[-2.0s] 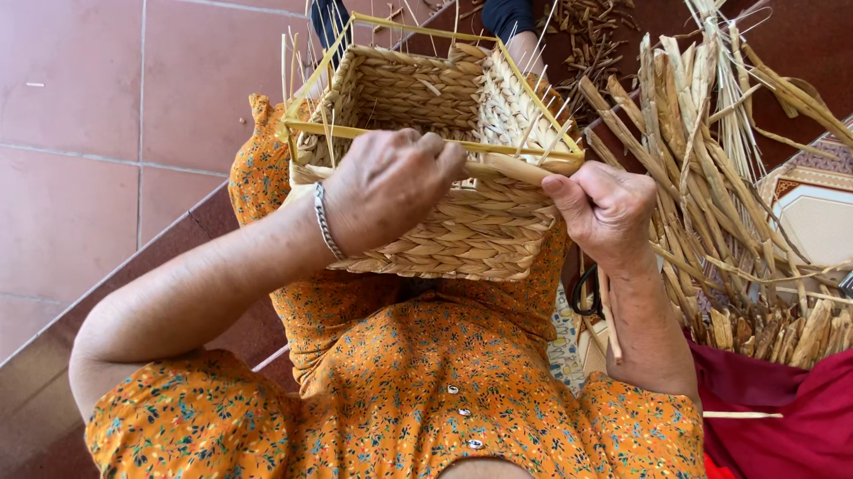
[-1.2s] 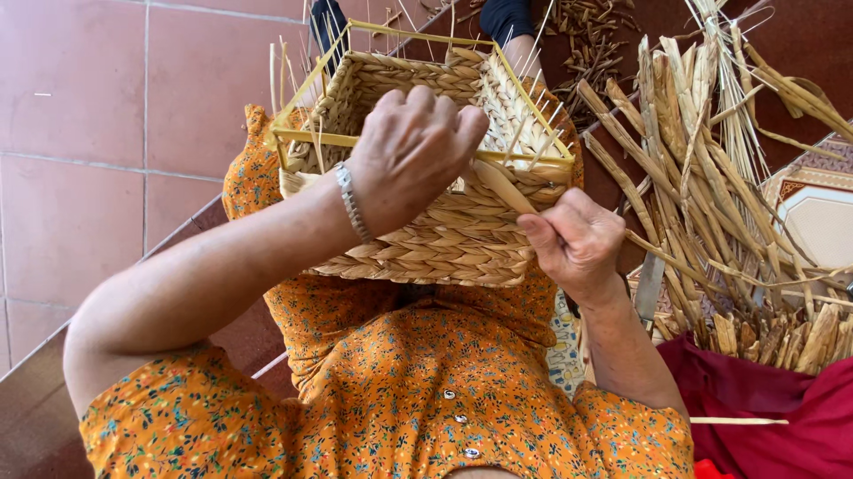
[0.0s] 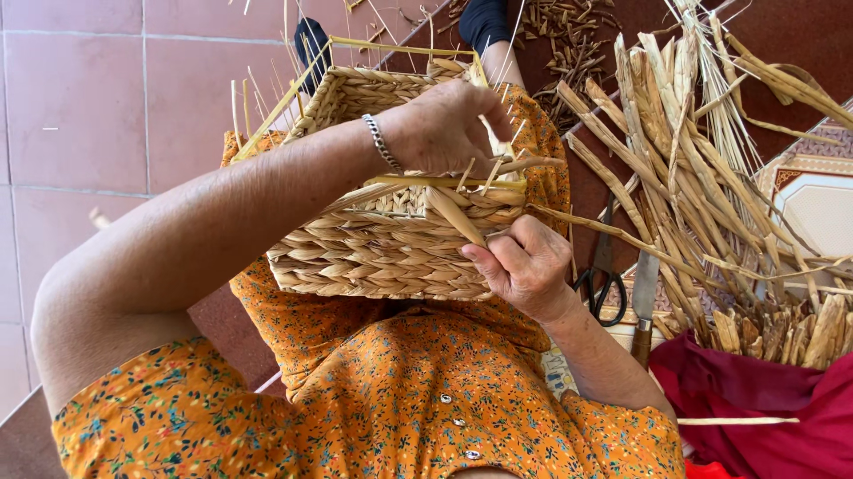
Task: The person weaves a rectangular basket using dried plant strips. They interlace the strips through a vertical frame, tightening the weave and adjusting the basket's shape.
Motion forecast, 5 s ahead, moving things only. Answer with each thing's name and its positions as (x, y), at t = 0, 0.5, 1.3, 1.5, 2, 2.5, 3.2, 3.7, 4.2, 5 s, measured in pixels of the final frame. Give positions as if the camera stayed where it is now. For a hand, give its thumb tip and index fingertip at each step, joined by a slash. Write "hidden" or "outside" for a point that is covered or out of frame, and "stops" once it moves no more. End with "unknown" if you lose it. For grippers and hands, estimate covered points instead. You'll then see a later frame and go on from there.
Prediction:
thick dried plant strip: (520, 239) (474, 217) (474, 293) stops
long flat dried plant strip: (346, 200) (288, 201) (262, 204) (268, 211) (263, 212) (246, 220) (265, 207) (286, 195) (302, 199) (298, 211)
left hand: (480, 171)/(496, 146) (492, 183)/(504, 178) (501, 172)/(544, 119) (518, 138)/(542, 87) (504, 99)/(513, 46) (434, 175)/(441, 159) (445, 179)/(463, 137) (451, 191)/(489, 161) (458, 203)/(497, 168) (420, 158)/(420, 149)
right hand: (462, 252)/(497, 254) (494, 219)/(508, 189) (483, 210)/(495, 207) (484, 200)/(502, 201) (488, 180)/(484, 171) (458, 188)/(461, 186) (498, 173)/(503, 165) (536, 106)/(524, 96) (515, 143)/(481, 113) (492, 164)/(493, 130)

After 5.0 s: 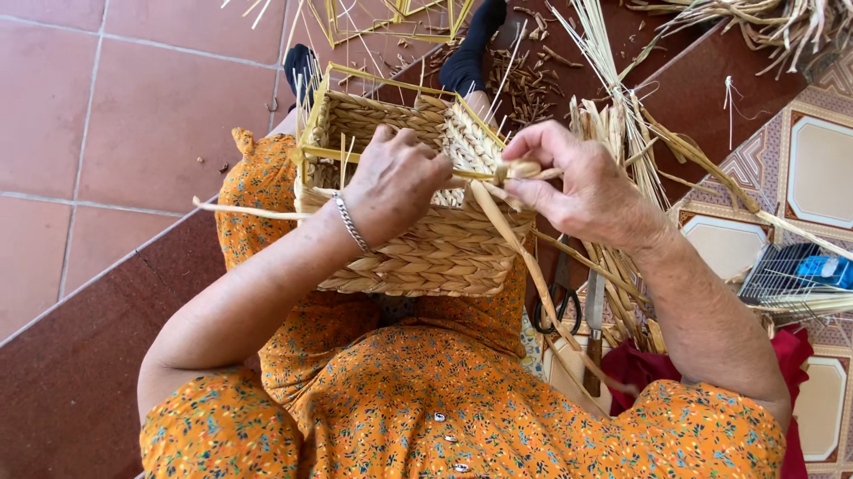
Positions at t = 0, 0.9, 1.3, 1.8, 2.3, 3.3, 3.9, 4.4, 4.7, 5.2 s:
rectangular woven basket: (411, 181) (411, 172) (415, 171) (421, 182) (419, 181) (431, 190) (412, 191) (411, 188) (407, 181) (407, 177)
thick dried plant strip: (540, 286) (540, 286) (600, 317) (521, 57) (534, 65) (567, 204) (520, 221) (521, 216) (520, 209) (520, 209)
long flat dried plant strip: (333, 210) (632, 197) (680, 191) (538, 359) (519, 300) (519, 300) (519, 300) (519, 300) (507, 236) (544, 244)
left hand: (435, 175)/(435, 167) (490, 201)/(503, 161) (491, 189)/(500, 160) (495, 158)/(487, 151) (491, 177)/(492, 139) (492, 214)/(505, 199) (498, 180)/(487, 161) (492, 172)/(480, 162) (495, 177)/(489, 158) (490, 186)/(482, 164)
right hand: (515, 184)/(516, 155) (609, 209)/(663, 202) (783, 205)/(793, 181) (549, 398)/(562, 392) (518, 199)/(519, 176) (526, 199)/(554, 198) (513, 217)/(524, 236) (526, 229)/(549, 227) (484, 230)/(515, 249) (545, 239)/(555, 264)

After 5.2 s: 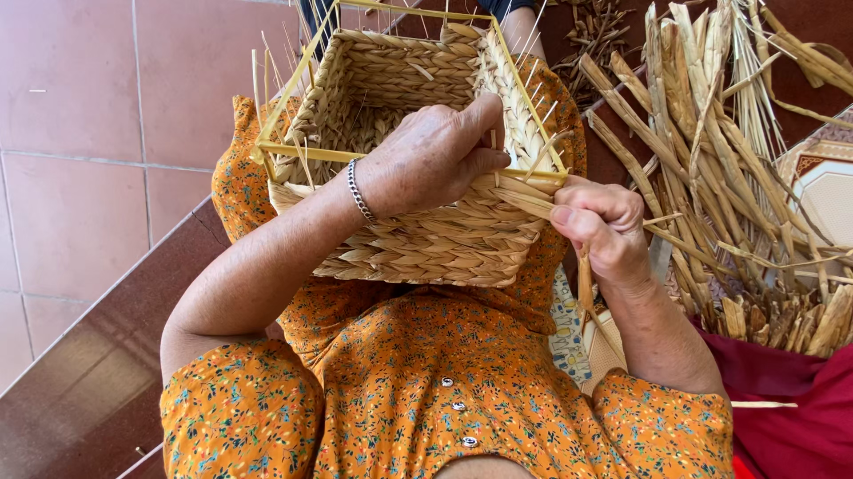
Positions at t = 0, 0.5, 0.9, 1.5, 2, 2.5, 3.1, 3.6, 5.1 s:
rectangular woven basket: (408, 153) (410, 153) (421, 158) (412, 160) (418, 153) (424, 151) (430, 148) (431, 152) (441, 160)
thick dried plant strip: (540, 180) (540, 180) (540, 180) (540, 180) (582, 212) (712, 238) (747, 123) (759, 137) (580, 201)
long flat dried plant strip: (566, 220) (583, 217) (591, 164) (575, 174) (596, 182) (585, 176) (594, 220) (601, 261) (601, 261)
left hand: (500, 158)/(489, 133) (511, 149)/(503, 133) (506, 198)/(522, 169) (509, 194)/(505, 180) (532, 156)/(557, 108) (535, 199)/(553, 170) (547, 173)/(547, 160) (527, 225)/(562, 186) (538, 191)/(543, 190)
right hand: (568, 214)/(580, 241) (574, 227)/(582, 210) (575, 160)/(598, 156) (549, 165)/(559, 169) (593, 210)/(608, 185) (590, 184)/(598, 187) (526, 214)/(529, 216) (572, 182)/(576, 166) (588, 196)/(583, 186)

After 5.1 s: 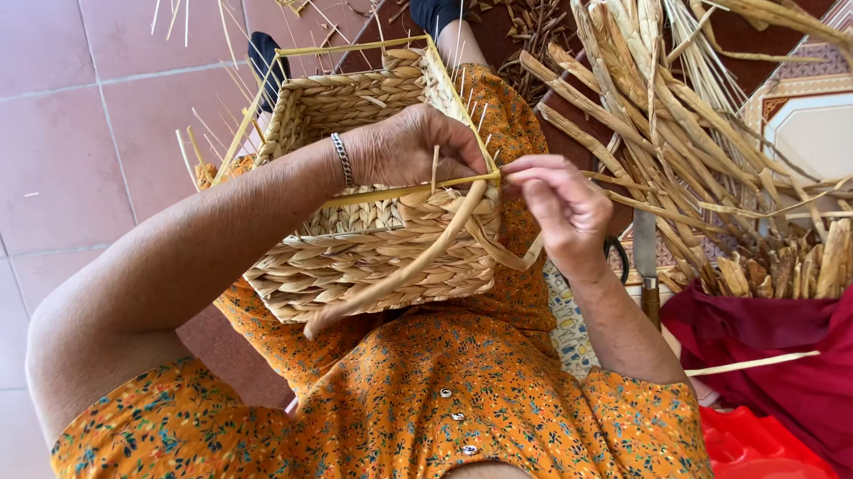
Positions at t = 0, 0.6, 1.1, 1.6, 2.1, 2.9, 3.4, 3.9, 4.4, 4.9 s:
rectangular woven basket: (367, 184) (371, 191) (371, 182) (348, 180) (344, 175) (346, 174) (343, 177) (342, 178) (337, 173) (314, 181)
thick dried plant strip: (413, 266) (413, 266) (413, 266) (398, 181) (425, 159) (455, 155) (586, 124) (589, 140) (575, 110) (575, 110)
long flat dried plant strip: (513, 261) (513, 261) (513, 261) (513, 261) (513, 261) (513, 261) (513, 261) (513, 261) (522, 181) (492, 190)
left hand: (473, 187)/(481, 184) (481, 175)/(450, 185) (454, 115)/(463, 151) (413, 194)/(401, 162) (415, 186)/(403, 148) (458, 170)/(435, 127) (457, 178)/(429, 178) (451, 163)/(447, 162) (465, 153)/(453, 156) (423, 155)/(395, 159)
right hand: (516, 181)/(511, 172) (502, 183)/(497, 171) (516, 157)/(511, 167) (494, 152)/(494, 146) (507, 123)/(501, 118) (498, 140)/(497, 134) (660, 88)/(650, 89) (714, 85)/(707, 73) (507, 179)/(514, 170) (464, 159)/(469, 169)

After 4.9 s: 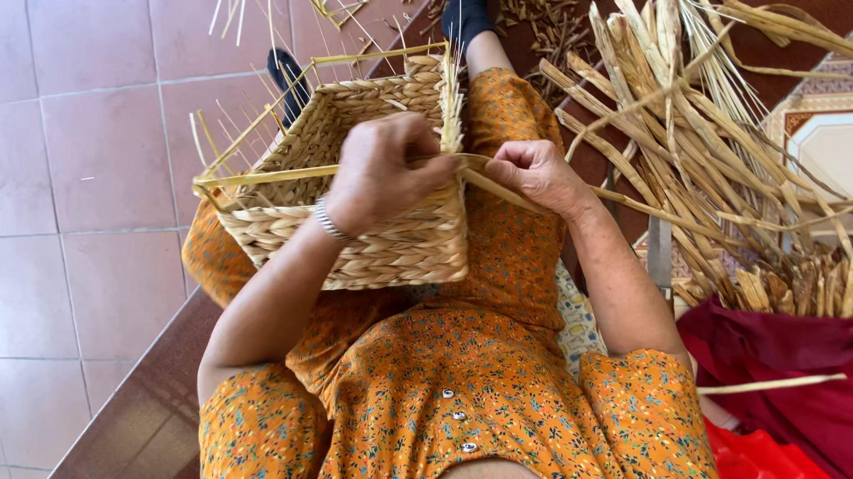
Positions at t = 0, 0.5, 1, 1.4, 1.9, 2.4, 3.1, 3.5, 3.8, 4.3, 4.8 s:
rectangular woven basket: (344, 173) (308, 200) (315, 185) (373, 153) (380, 145) (365, 147) (371, 143) (378, 140) (377, 140) (366, 148) (371, 140)
thick dried plant strip: (626, 109) (266, 295) (152, 318) (247, 276) (263, 277) (251, 294) (256, 289) (215, 290) (194, 208) (201, 196) (232, 195)
long flat dried plant strip: (520, 197) (335, 182) (254, 191) (300, 194) (294, 192) (242, 205) (273, 185) (300, 179) (310, 172) (257, 217) (257, 217)
left hand: (453, 157)/(425, 159) (202, 220)/(197, 221) (103, 224)/(113, 222) (223, 201)/(224, 196) (263, 187)/(255, 179) (292, 207)/(268, 193) (275, 194)/(264, 195) (273, 183)/(269, 181) (274, 181)/(273, 176) (287, 172)/(285, 169) (285, 166)/(290, 168)
right hand: (489, 166)/(493, 176) (454, 141)/(464, 126) (452, 83)/(459, 47) (473, 69)/(496, 29) (347, 164)/(338, 143) (287, 185)/(290, 178) (292, 183)/(316, 166) (296, 234)/(309, 212) (288, 156)/(287, 149) (285, 148)/(299, 138) (301, 156)/(321, 147)

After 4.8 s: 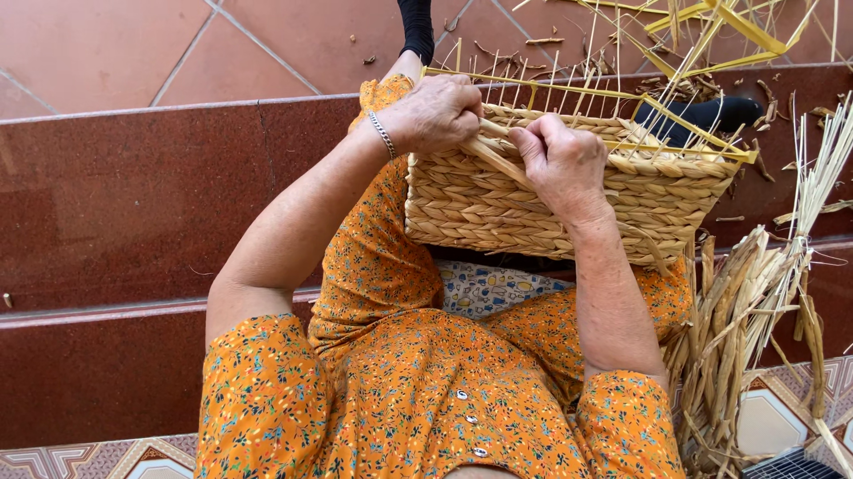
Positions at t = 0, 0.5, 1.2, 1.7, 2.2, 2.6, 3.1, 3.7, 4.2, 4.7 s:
rectangular woven basket: (566, 173) (567, 173) (555, 171) (540, 168) (567, 168) (573, 167) (566, 169) (561, 176) (567, 174) (569, 171)
thick dried plant strip: (513, 133) (512, 142) (508, 151) (487, 132) (535, 121) (497, 115) (495, 119) (519, 138) (522, 129) (516, 146)
long flat dried plant strip: (526, 180) (526, 180) (600, 219) (560, 196) (588, 184) (543, 185) (530, 183) (532, 145) (549, 173) (533, 172)
tan dried plant strip: hidden hidden hidden (765, 283) (732, 190) (611, 212) (624, 200) (635, 218) (646, 260) (633, 270)
left hand: (474, 115)/(471, 119) (480, 130)/(479, 126) (443, 108)/(438, 84) (430, 101)/(427, 98) (447, 110)/(448, 104) (456, 132)/(459, 126) (473, 122)/(476, 111) (482, 112)/(502, 109) (501, 126)/(502, 106) (502, 108)/(497, 92)
right hand: (513, 131)/(529, 139) (514, 148)/(546, 158) (540, 172)/(561, 181) (751, 258)/(773, 256) (751, 186)/(756, 180) (494, 125)/(507, 128) (493, 125)/(505, 124) (531, 139)/(540, 133) (530, 132)/(543, 135) (525, 147)/(539, 158)

